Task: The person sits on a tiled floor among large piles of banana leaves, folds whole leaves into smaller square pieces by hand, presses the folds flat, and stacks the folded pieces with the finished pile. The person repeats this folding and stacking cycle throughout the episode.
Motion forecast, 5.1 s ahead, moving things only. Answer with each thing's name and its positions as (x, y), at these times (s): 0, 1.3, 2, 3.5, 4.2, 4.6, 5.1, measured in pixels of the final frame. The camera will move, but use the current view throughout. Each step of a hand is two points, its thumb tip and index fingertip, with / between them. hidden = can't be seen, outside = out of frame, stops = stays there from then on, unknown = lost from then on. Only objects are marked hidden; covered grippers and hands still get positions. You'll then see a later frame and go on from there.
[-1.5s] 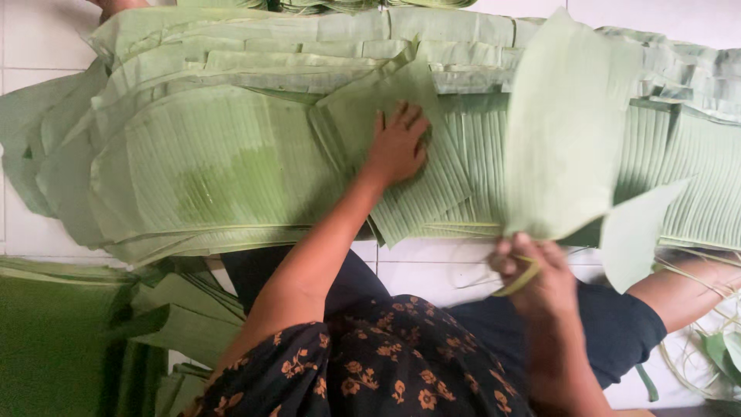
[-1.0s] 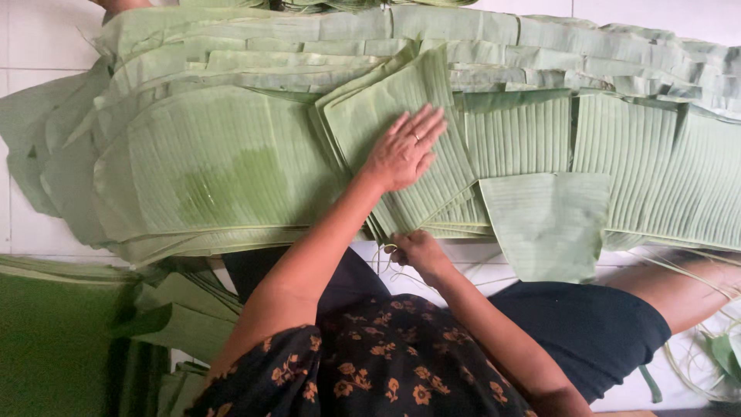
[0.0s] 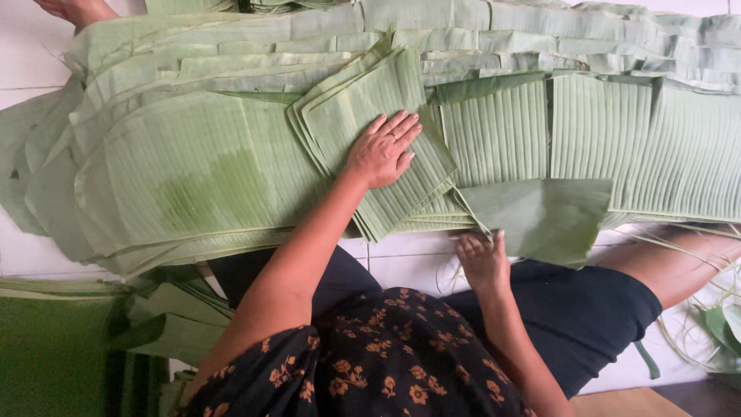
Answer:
stack of banana leaf pieces: (373, 139) (367, 137) (371, 144) (372, 140) (377, 149) (404, 143) (440, 114)
small banana leaf end piece: (542, 218) (393, 144) (391, 154) (387, 154) (387, 162) (410, 161) (438, 133)
thin leaf rib strip: (469, 232) (404, 263) (488, 286) hidden (621, 287) stops
left hand: (410, 155)/(418, 126) (363, 160)/(329, 136) (411, 152)/(417, 123) (350, 183)/(336, 174) (363, 192)/(356, 187) (365, 189)/(360, 174) (368, 179)/(367, 163)
right hand: (503, 231)/(472, 228) (403, 231)/(393, 240) (490, 264)/(482, 258) unknown

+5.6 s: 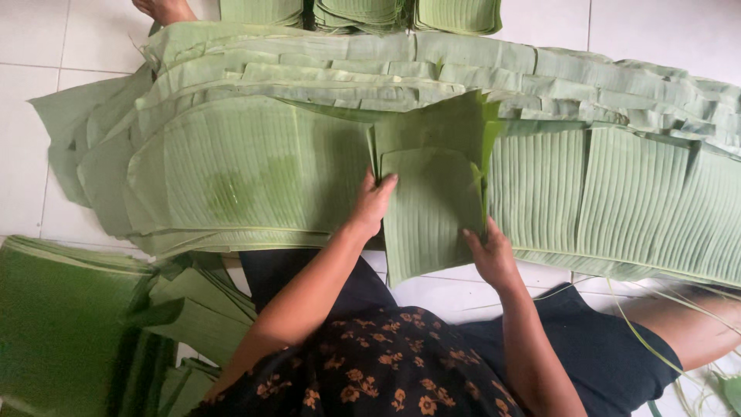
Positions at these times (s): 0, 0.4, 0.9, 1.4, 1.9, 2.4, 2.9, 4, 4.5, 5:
stack of banana leaf pieces: (434, 185) (460, 169) (447, 144) outside outside outside stops
small banana leaf end piece: (431, 211) (457, 195) (455, 205) (471, 202) (488, 174) outside (458, 5) stops
long banana leaf with wet patch: (509, 191) (509, 191) (509, 191) (509, 191) (509, 191) (509, 191) (509, 191) (509, 173) (566, 215) (566, 215)
left hand: (396, 174)/(390, 161) (416, 198)/(412, 207) (378, 179)/(372, 161) outside (325, 6)/(327, 18) (349, 126)/(337, 114) (373, 246)/(389, 216) (352, 208)/(368, 188) outside outside
right hand: (468, 231)/(471, 213) (482, 227)/(485, 210) (460, 218)/(462, 207) (506, 238)/(517, 227) (533, 215)/(537, 204) outside (495, 46)/(499, 26) (643, 235)/(637, 235) unknown

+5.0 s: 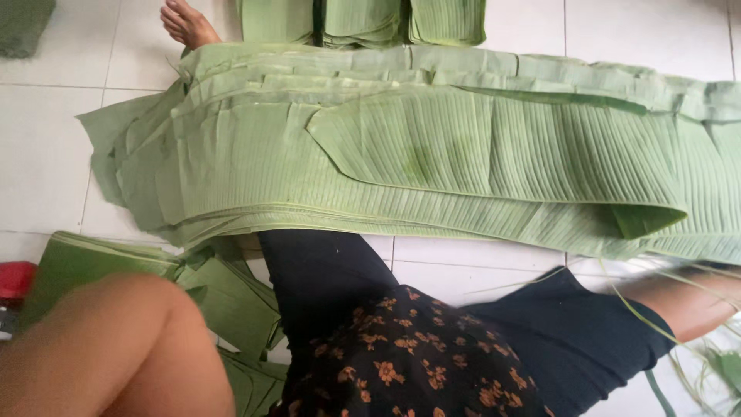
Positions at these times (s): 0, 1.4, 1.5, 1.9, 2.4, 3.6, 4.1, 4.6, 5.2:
long banana leaf with wet patch: (509, 148) (490, 171) (481, 168) (609, 107) (500, 140) (562, 156) (511, 120) (527, 123) (575, 163)
left hand: outside (366, 116)/(367, 102) (362, 113)/(357, 96) (349, 124)/(342, 107) (408, 150)/(411, 131) (430, 157)/(435, 140) (434, 158)/(440, 142) (436, 164)/(440, 151) (442, 162)/(440, 133)
right hand: (648, 364)/(622, 349) (491, 217)/(484, 219) (464, 210)/(457, 212) (665, 169)/(648, 177) (454, 195)/(447, 203) (565, 221)/(560, 222) (431, 202)/(426, 208) (501, 176)/(497, 176) (602, 235)/(602, 233)

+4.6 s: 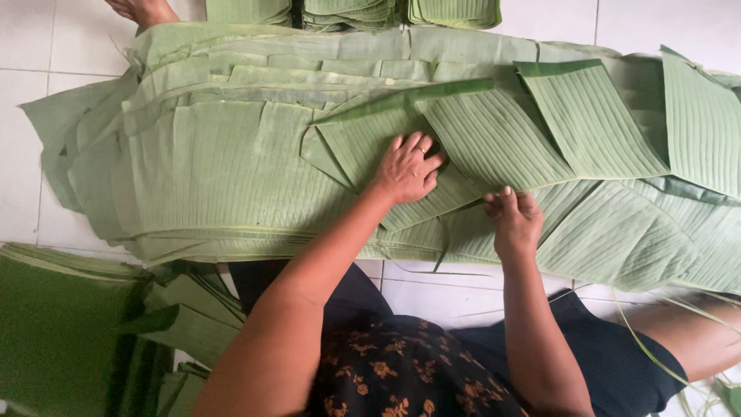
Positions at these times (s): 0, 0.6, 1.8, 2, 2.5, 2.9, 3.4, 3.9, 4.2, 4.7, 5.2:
long banana leaf with wet patch: (544, 133) (603, 195) (614, 156) (625, 185) (580, 170) (619, 167) (624, 225) (528, 163) (500, 141) (508, 133) (570, 177)
stack of dark-edged banana leaf pieces: hidden (403, 163) (403, 163) (404, 164) (410, 157) (404, 155) (400, 157) (383, 101) (385, 111) (388, 127) (391, 141)
thin leaf rib strip: hidden hidden (467, 215) (506, 256) (379, 249) (403, 232) (474, 274) (408, 273) (403, 254) (411, 251) (425, 248)
left hand: (435, 173)/(441, 157) (442, 173)/(441, 139) (433, 172)/(436, 140) (433, 173)/(435, 141) (374, 122)/(366, 93) (431, 174)/(440, 145) (434, 174)/(441, 145) (369, 120)/(366, 98) (435, 173)/(447, 153) (441, 178)/(447, 159) (445, 178)/(451, 148)
right hand: (509, 188)/(504, 188) (623, 275)/(622, 273) (512, 222)/(509, 223) (571, 269)/(569, 274) (421, 219)/(418, 220) (527, 193)/(519, 194) (605, 278)/(593, 287) (445, 229)/(436, 229) (437, 213)/(431, 217) (505, 181)/(500, 181) (567, 254)/(567, 256)

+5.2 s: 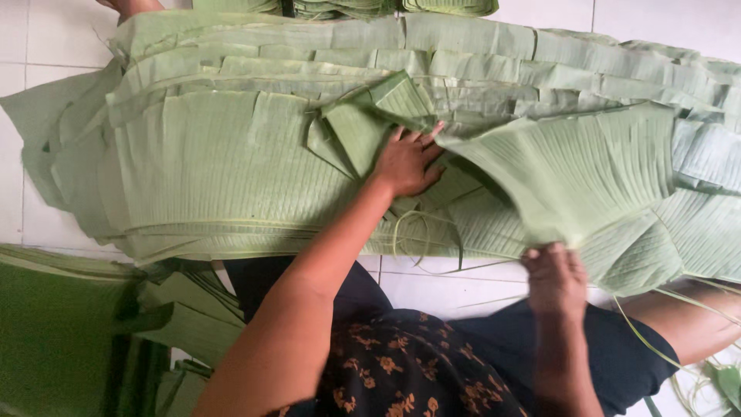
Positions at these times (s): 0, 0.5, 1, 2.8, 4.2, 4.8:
long banana leaf with wet patch: (567, 168) (521, 135) (536, 158) (580, 234) hidden hidden
stack of dark-edged banana leaf pieces: (388, 133) (380, 134) (380, 134) (397, 148) stops
narrow banana leaf scrap: hidden hidden hidden (305, 146) (314, 151) (323, 150)
thin leaf rib strip: (423, 241) (438, 279) (437, 260) (437, 274) (430, 280) (421, 278)
left hand: (442, 170)/(447, 139) (431, 174)/(447, 159) (385, 168)/(401, 168) (443, 170)/(444, 136) (304, 152)/(271, 137) (314, 143)/(264, 103)
right hand: (565, 245)/(564, 247) (491, 233)/(486, 236) (510, 206)/(508, 214) (552, 277)/(549, 278) (477, 254)/(484, 249) (445, 261)/(445, 253)

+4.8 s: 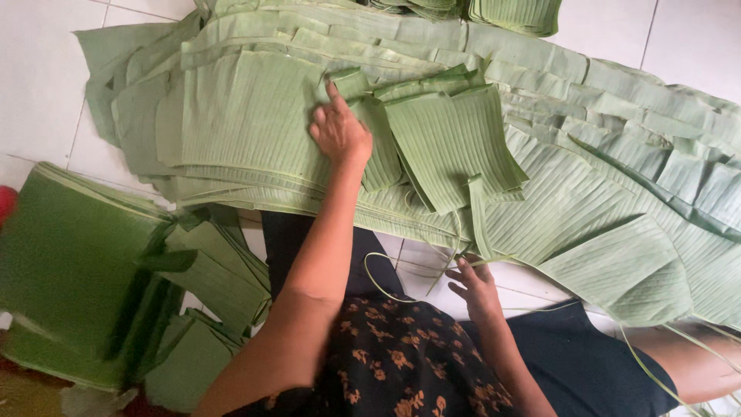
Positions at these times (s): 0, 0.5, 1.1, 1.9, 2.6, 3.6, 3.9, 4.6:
stack of dark-edged banana leaf pieces: (449, 141) (449, 141) (449, 141) (445, 135) (445, 146) (500, 162) (467, 174) (564, 16)
narrow banana leaf scrap: (368, 133) (370, 134) (189, 242) (211, 266) hidden hidden hidden hidden
thin leaf rib strip: (434, 276) (431, 278) (444, 272) (456, 274) hidden hidden hidden hidden
left hand: (362, 124)/(325, 77) (364, 101)/(336, 53) (155, 229)/(91, 221) (450, 191)/(460, 164) (389, 159)/(371, 142) (455, 155)/(460, 143) (431, 155)/(434, 144) (441, 172)/(446, 148)
right hand: (462, 263)/(462, 256) (446, 255)/(440, 257) (467, 255)/(462, 255) (476, 268)/(473, 272) (565, 194)/(574, 176) (511, 186)/(514, 178) (500, 197)/(513, 193) (577, 83)/(576, 83)

